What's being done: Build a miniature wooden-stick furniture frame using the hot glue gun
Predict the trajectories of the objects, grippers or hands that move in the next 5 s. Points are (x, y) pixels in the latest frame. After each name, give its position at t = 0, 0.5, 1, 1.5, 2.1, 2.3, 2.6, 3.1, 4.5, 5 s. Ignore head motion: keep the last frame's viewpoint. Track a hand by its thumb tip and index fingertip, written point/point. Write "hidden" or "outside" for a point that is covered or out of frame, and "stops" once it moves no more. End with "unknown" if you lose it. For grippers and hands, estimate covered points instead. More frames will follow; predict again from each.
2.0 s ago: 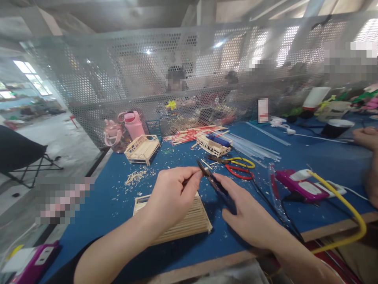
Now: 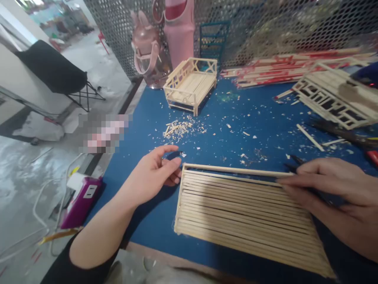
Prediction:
slatted wooden-stick furniture frame: (242, 215) (243, 208) (240, 213) (231, 205) (233, 208) (238, 209) (237, 212) (239, 193) (265, 189) (337, 267)
thin wooden stick: (232, 178) (234, 176) (232, 177) (233, 173) (229, 174) (233, 176) (231, 178) (237, 166) hidden hidden
left hand: (186, 159)/(179, 150) (190, 159)/(181, 151) (195, 165)/(183, 150) (190, 164)/(175, 146) (193, 159)/(178, 148) (195, 162)/(180, 145) (194, 164)/(180, 147) (189, 158)/(176, 138) (186, 165)/(160, 122) (251, 210)/(253, 208)

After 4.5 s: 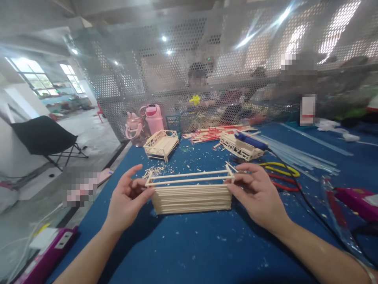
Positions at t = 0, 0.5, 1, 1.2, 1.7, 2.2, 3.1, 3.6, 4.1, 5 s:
slatted wooden-stick furniture frame: (191, 193) (202, 205) (212, 198) (212, 199) (206, 197) (195, 200) (199, 205) (199, 205) (197, 200) (192, 193)
left hand: (155, 189)/(142, 167) (182, 203)/(182, 201) (203, 191)/(201, 183) (203, 186)/(196, 185) (204, 187)/(197, 188) (132, 186)/(140, 187) (164, 204)/(161, 196) (165, 205)/(161, 194) (165, 200)/(160, 194) (164, 177)/(163, 179)
right hand: (228, 183)/(226, 185) (230, 188)/(232, 180) (234, 194)/(237, 171) (235, 194)/(238, 172) (233, 193)/(240, 177) (228, 193)/(239, 178) (230, 191)/(239, 176) (231, 189)/(241, 176) (230, 187)/(240, 174) (239, 145)/(248, 139)

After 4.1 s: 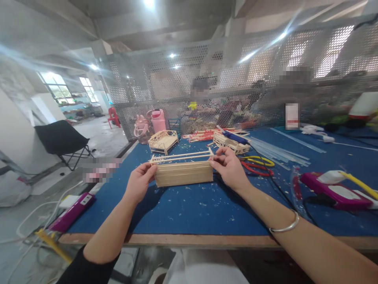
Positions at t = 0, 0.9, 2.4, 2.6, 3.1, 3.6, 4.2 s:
slatted wooden-stick furniture frame: (184, 170) (182, 171) (180, 169) (180, 169) (180, 168) (175, 160) (176, 165)
blue hot glue gun: (236, 138) (233, 136) (234, 150) (233, 150) (235, 148) (237, 151) (239, 154)
left hand: (160, 166)/(158, 167) (162, 158)/(161, 160) (163, 156)/(163, 159) (163, 156)/(162, 159) (163, 155)/(162, 156) (160, 154)/(158, 155) (161, 154)/(159, 156)
right hand: (208, 162)/(217, 155) (223, 138)/(232, 135) (228, 154)/(241, 171) (228, 154)/(246, 172) (228, 152)/(244, 168) unknown

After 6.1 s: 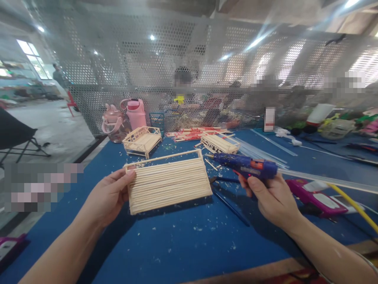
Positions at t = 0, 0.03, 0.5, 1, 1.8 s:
slatted wooden-stick furniture frame: (168, 182) (167, 181) (168, 191) (168, 213) (167, 205)
blue hot glue gun: (248, 166) (249, 167) (224, 192) (206, 203) (198, 236)
left hand: (142, 172)/(141, 170) (142, 172)/(141, 169) (150, 204)/(144, 185) (152, 226)/(144, 205) (148, 234)/(152, 225)
right hand: (247, 177)/(241, 182) (247, 177)/(241, 182) (228, 209)/(211, 206) (212, 224)/(201, 208) (202, 275)/(193, 261)

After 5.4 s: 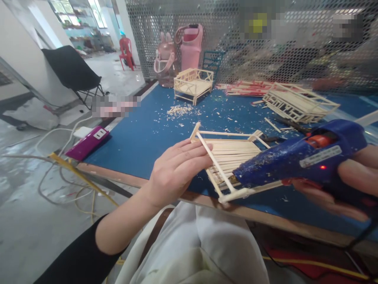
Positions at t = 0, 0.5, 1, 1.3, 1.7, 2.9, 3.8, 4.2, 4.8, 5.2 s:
slatted wooden-stick furniture frame: (233, 162) (249, 148) (226, 110) (221, 118) (245, 112) (250, 111) (242, 98) (304, 49) (290, 56) (283, 71)
blue hot glue gun: hidden hidden hidden (325, 84) (316, 70) (327, 81) stops
left hand: (200, 165)/(216, 163) (196, 151)/(209, 151) (191, 103)/(189, 112) (193, 100)/(192, 114) (216, 93)/(207, 111) (216, 100)/(207, 112) (207, 94)/(199, 105) (242, 87)/(221, 106) unknown

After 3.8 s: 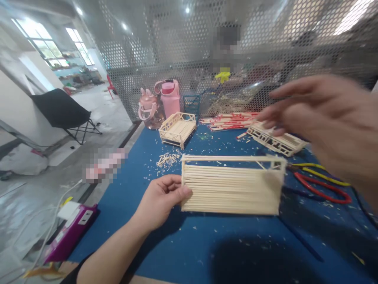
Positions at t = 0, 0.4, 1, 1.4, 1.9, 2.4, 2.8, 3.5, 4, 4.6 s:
slatted wooden-stick furniture frame: (232, 187) (278, 158) (270, 216) (267, 225) (263, 225) (254, 204) (256, 191) (254, 187) (251, 186) (269, 178)
left hand: (197, 188)/(191, 185) (230, 204)/(213, 196) unknown

